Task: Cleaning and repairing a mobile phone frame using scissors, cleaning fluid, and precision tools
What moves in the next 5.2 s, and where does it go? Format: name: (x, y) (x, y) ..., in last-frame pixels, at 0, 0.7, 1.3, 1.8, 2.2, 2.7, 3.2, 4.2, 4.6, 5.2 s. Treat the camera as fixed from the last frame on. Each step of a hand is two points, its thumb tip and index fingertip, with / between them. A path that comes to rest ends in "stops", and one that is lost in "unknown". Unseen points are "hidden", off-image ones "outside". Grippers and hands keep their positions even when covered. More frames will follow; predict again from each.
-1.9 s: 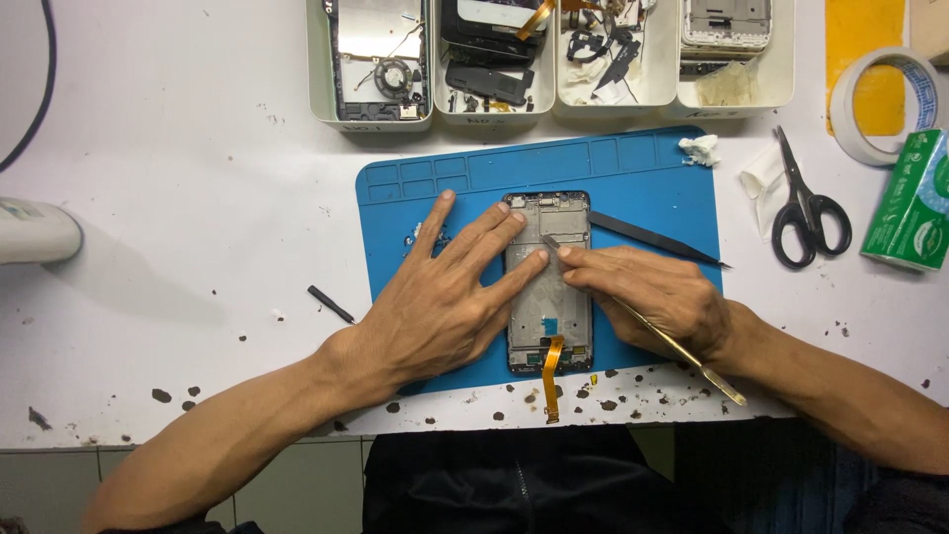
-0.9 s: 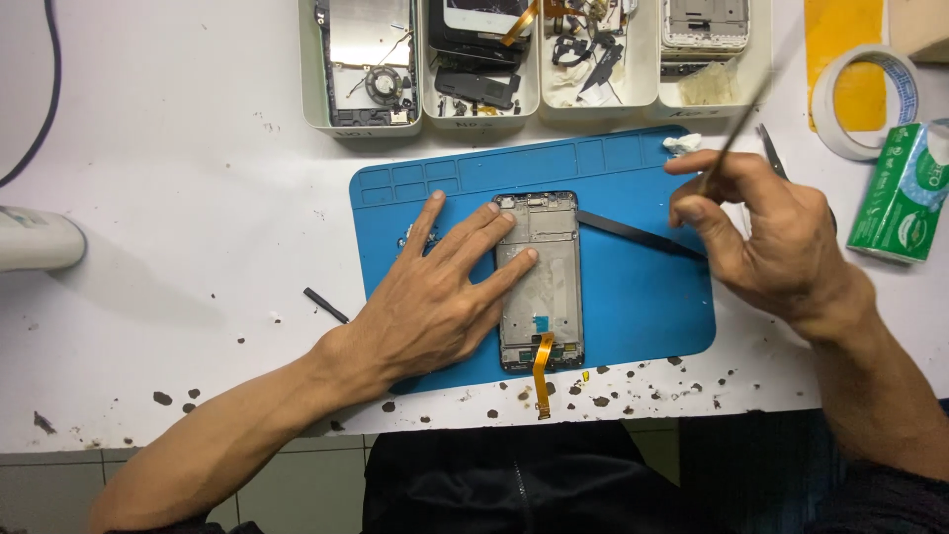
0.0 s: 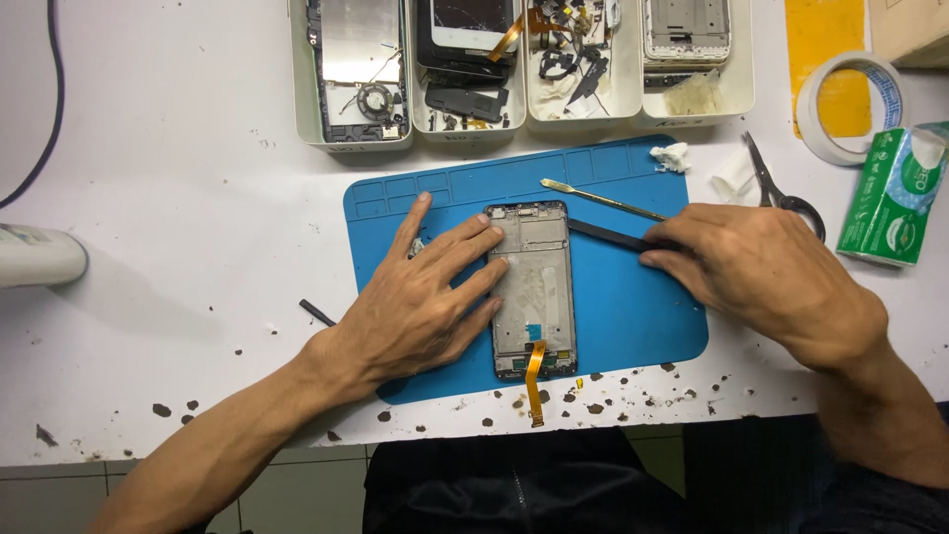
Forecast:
metal pry spudger: (635, 209) (599, 201) stops
black tweezers: (629, 240) (614, 200) (609, 196) (613, 193) (612, 197) (611, 202) (611, 194) (673, 177) (739, 153) (662, 194)
left hand: (500, 305)/(505, 267) (500, 301)/(506, 267) (502, 303)/(507, 266) (502, 302)/(508, 266) (501, 302)/(507, 266) (501, 301)/(508, 265) (503, 300)/(508, 264) (501, 304)/(505, 268) (485, 264)/(486, 235) (555, 271)/(570, 257)
right hand: (648, 270)/(646, 235) (582, 227)/(586, 207) (574, 216)/(578, 207) (577, 214)/(581, 202) (575, 218)/(581, 205) (572, 221)/(580, 209) (571, 216)/(580, 206) (638, 196)/(638, 188) (688, 173)/(686, 165) (629, 209)/(624, 208)

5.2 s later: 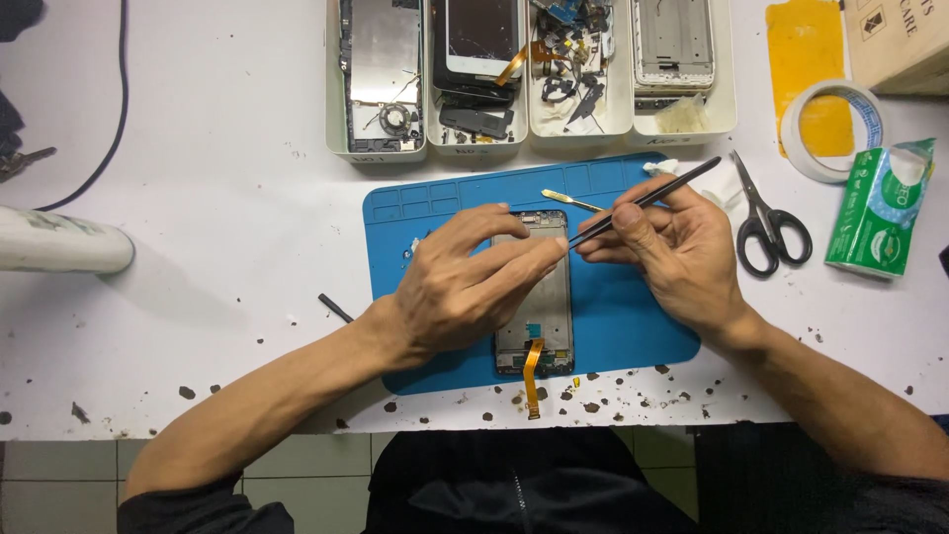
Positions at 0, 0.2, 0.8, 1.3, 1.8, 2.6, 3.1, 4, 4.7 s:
black tweezers: (647, 200) (637, 202) (657, 182) (621, 208) (611, 209) (611, 193) (621, 191) (623, 209) (627, 202)
left hand: (545, 263)/(558, 249) (526, 261)/(535, 253) (437, 242)/(444, 241) (520, 286)/(527, 247) (516, 281)/(520, 244) (516, 282)/(519, 244) (514, 282)/(519, 244) (500, 279)/(505, 265) (455, 263)/(447, 252)
right hand: (615, 212)/(613, 213) (620, 209)/(614, 210) (606, 217)/(620, 190) (580, 238)/(586, 219) (566, 236)/(571, 217) (569, 221)/(573, 208) (577, 221)/(583, 208) (587, 237)/(588, 221) (583, 233)/(589, 214)

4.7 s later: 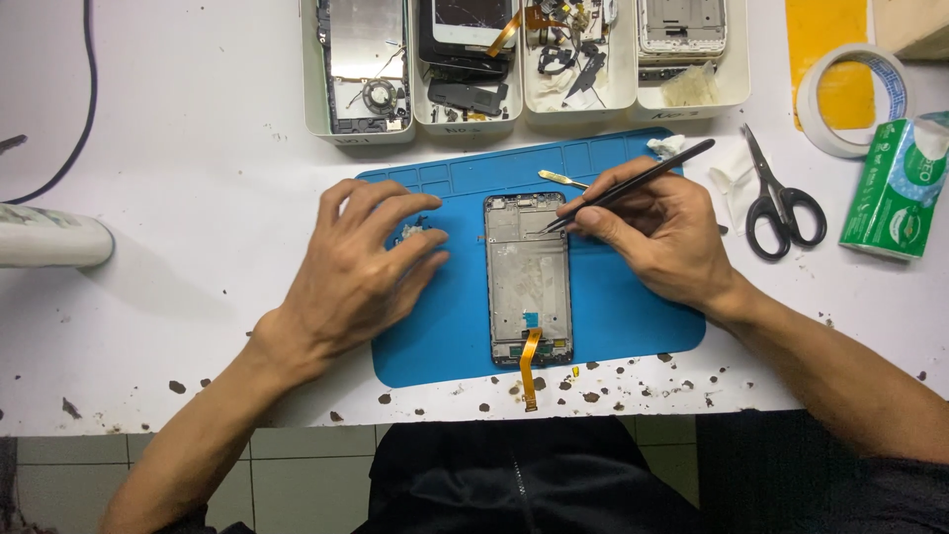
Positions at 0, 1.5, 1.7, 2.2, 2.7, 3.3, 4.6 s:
black tweezers: (630, 184) (653, 187) stops
left hand: (448, 252)/(438, 240) (508, 287)/(532, 252) stops
right hand: (583, 218)/(590, 198) (597, 220)/(608, 199) stops

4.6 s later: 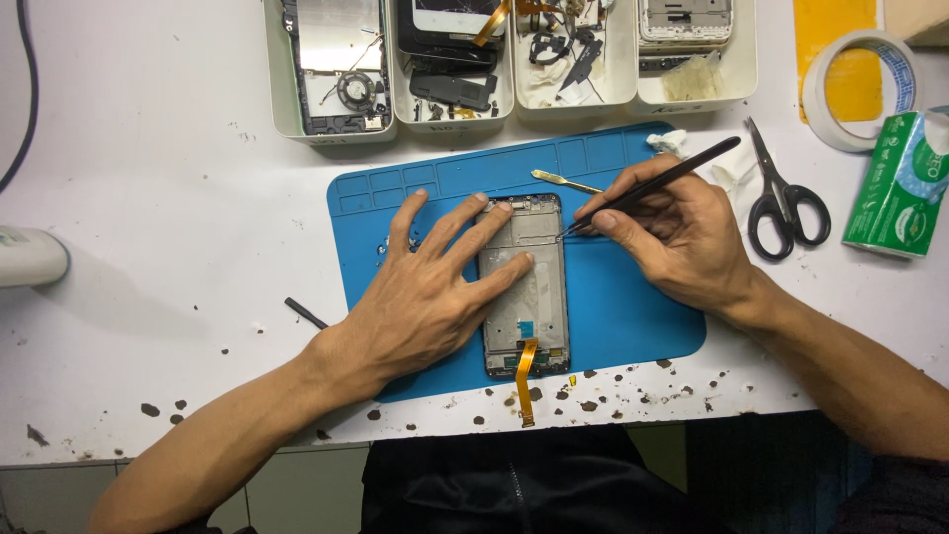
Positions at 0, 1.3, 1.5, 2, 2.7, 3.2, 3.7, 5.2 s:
black tweezers: (652, 184) (651, 170) (649, 174) (639, 163) (639, 164) (638, 164) (639, 166) (654, 199)
left hand: (502, 295)/(527, 259) (503, 292)/(528, 258) (503, 292)/(528, 258) (503, 290)/(527, 258) (501, 293)/(527, 257) (500, 293)/(528, 258) (501, 292)/(529, 259) (526, 268)/(503, 265)
right hand: (597, 221)/(607, 196) (596, 211)/(609, 188) (594, 214)/(606, 193) (589, 204)/(598, 186) (591, 205)/(602, 187) (590, 205)/(599, 188) (587, 207)/(596, 190) (619, 223)/(616, 208)

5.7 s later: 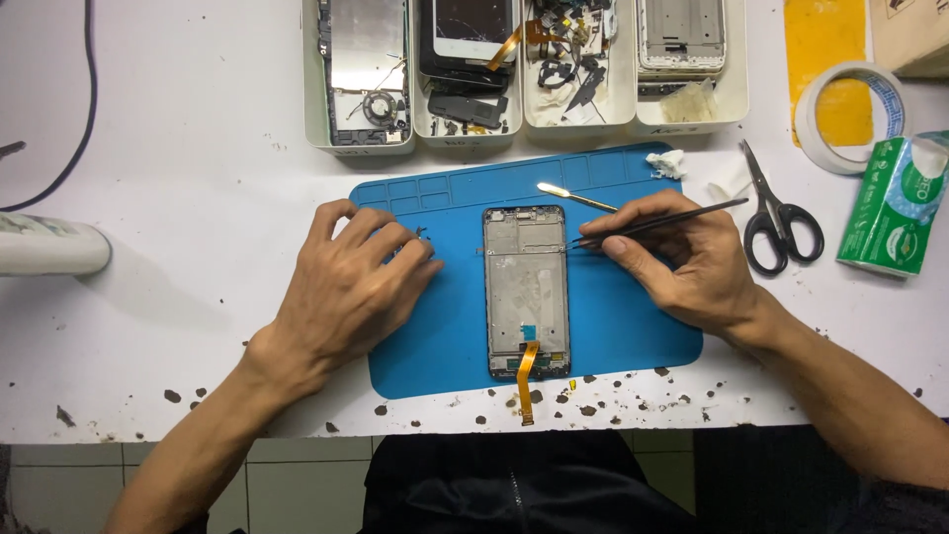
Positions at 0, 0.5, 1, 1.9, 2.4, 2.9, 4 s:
black tweezers: (660, 221) (652, 233) (649, 211) (645, 191) (648, 189) (649, 216) (664, 219)
left hand: (437, 256)/(414, 255) (520, 298)/(516, 240) (519, 295)/(515, 239) (522, 295)/(516, 240) (521, 294)/(515, 240) (549, 291)/(535, 257) (454, 263)/(420, 274)
right hand: (604, 245)/(608, 223) (602, 258)/(601, 233) (599, 239)/(606, 224) (600, 223)/(604, 212) (608, 221)/(607, 210) (608, 243)/(609, 231) (607, 242)/(614, 222)

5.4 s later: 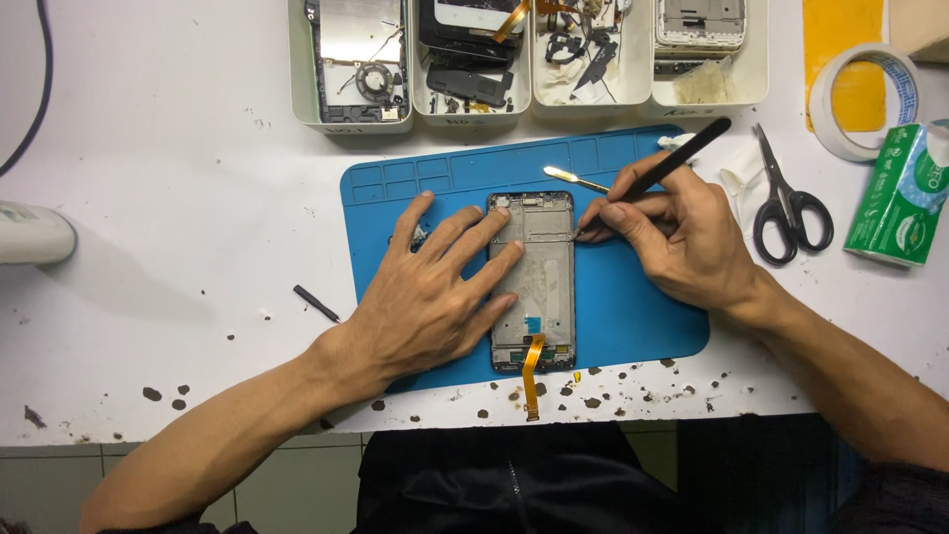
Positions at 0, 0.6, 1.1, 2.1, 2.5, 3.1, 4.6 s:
black tweezers: (654, 175) (657, 175) (677, 228) (715, 189) (712, 195) (671, 253) (670, 264)
phone frame with orange flex cable: (532, 282) (532, 282) (532, 282) (532, 282) (532, 282) (532, 282) (546, 297)
left hand: (515, 298)/(517, 246) (513, 293)/(518, 247) (574, 295)/(566, 269) (536, 304)/(569, 248) (550, 289)/(546, 255) (422, 270)/(434, 242) (528, 260)/(518, 207)
right hand: (604, 212)/(613, 194) (605, 209)/(614, 194) (623, 253)/(634, 239) (644, 220)/(654, 203) (644, 228)/(650, 206) (669, 298)/(681, 263) (592, 330)/(592, 255)

